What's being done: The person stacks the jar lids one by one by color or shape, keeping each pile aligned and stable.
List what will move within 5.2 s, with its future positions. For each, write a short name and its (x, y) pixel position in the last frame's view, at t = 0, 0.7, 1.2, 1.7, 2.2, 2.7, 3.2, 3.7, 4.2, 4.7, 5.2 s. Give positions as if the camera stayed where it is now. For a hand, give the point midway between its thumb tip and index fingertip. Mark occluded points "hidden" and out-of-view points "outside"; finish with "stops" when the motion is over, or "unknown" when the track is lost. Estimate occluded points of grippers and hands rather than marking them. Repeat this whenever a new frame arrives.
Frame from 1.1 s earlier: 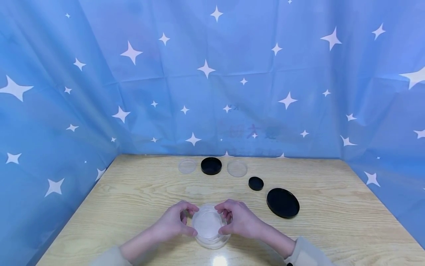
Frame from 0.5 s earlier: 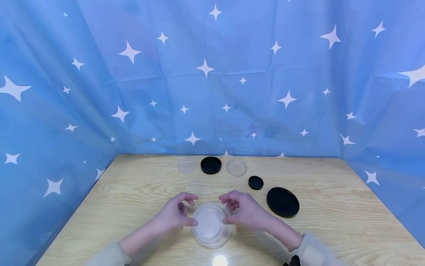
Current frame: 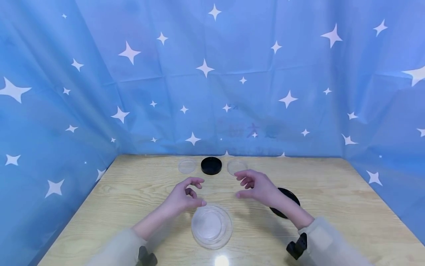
left hand: (210, 192) (220, 172) (230, 169) (234, 173) stops
right hand: (240, 184) (254, 165) (252, 162) (251, 164) (250, 164) (249, 165) (249, 167) (249, 169) (249, 171) stops

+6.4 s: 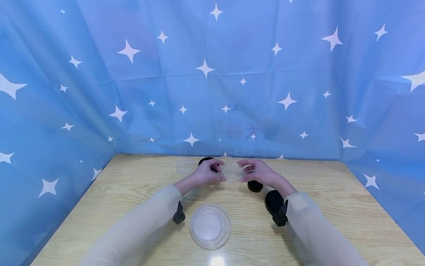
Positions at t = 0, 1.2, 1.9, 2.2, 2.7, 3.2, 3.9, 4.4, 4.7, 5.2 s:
medium clear plastic lid: (232, 172) (215, 194) (209, 217) (209, 220) (207, 222) stops
left hand: (229, 171) (210, 196) (204, 217) (203, 220) (202, 222) (202, 222) (202, 223) (203, 223) (202, 221) (194, 196)
right hand: (245, 170) (229, 194) (222, 215) (221, 218) (220, 221) (219, 222) (220, 222) (220, 222) (220, 221) (217, 195)

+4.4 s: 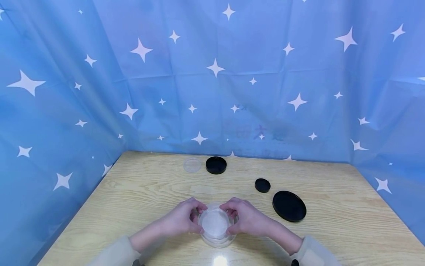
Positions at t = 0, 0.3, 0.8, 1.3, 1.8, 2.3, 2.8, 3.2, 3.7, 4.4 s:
left hand: (210, 221) (210, 219) (202, 194) (188, 170) (182, 161) (180, 160) (179, 160) (181, 160) (184, 161) (186, 163)
right hand: (228, 221) (228, 219) (224, 194) (215, 172) (208, 158) (204, 156) (200, 156) (200, 156) stops

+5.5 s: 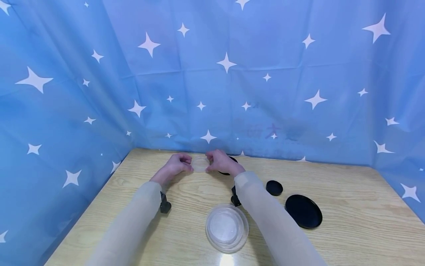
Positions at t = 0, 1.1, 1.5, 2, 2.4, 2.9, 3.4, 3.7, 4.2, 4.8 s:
small clear plastic lid: (200, 164) (199, 165) (200, 165) (200, 165) (200, 165) (201, 165) (210, 165) (213, 170) (219, 184) (223, 207)
left hand: (198, 164) (198, 166) (198, 166) (198, 166) (198, 167) (199, 166) (209, 167) (211, 171) (215, 184) (219, 208)
right hand: (210, 163) (211, 162) (211, 163) (209, 164) (209, 164) (212, 163) (223, 164) (225, 170) (232, 186) (237, 208)

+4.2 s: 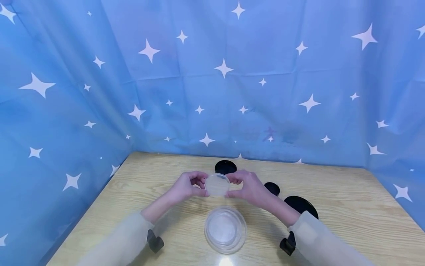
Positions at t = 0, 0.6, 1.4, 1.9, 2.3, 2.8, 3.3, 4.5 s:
small clear plastic lid: (217, 185) (221, 208) (222, 221) (221, 225) stops
left hand: (214, 186) (218, 210) (219, 223) (218, 226) (219, 226) (219, 226) (223, 220) (271, 217)
right hand: (230, 188) (235, 210) (235, 224) (233, 228) (234, 228) (234, 229) (237, 227) (290, 211)

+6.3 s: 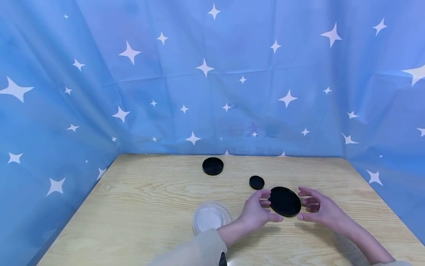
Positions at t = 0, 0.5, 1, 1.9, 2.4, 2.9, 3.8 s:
large black lid: (285, 202) (284, 201) (284, 203) (286, 209) (286, 209) (281, 214) (271, 227)
left hand: (282, 204) (279, 199) (280, 202) (282, 209) (281, 210) (276, 214) (267, 230)
right hand: (304, 202) (301, 201) (298, 203) (300, 207) (299, 208) (296, 213) (285, 225)

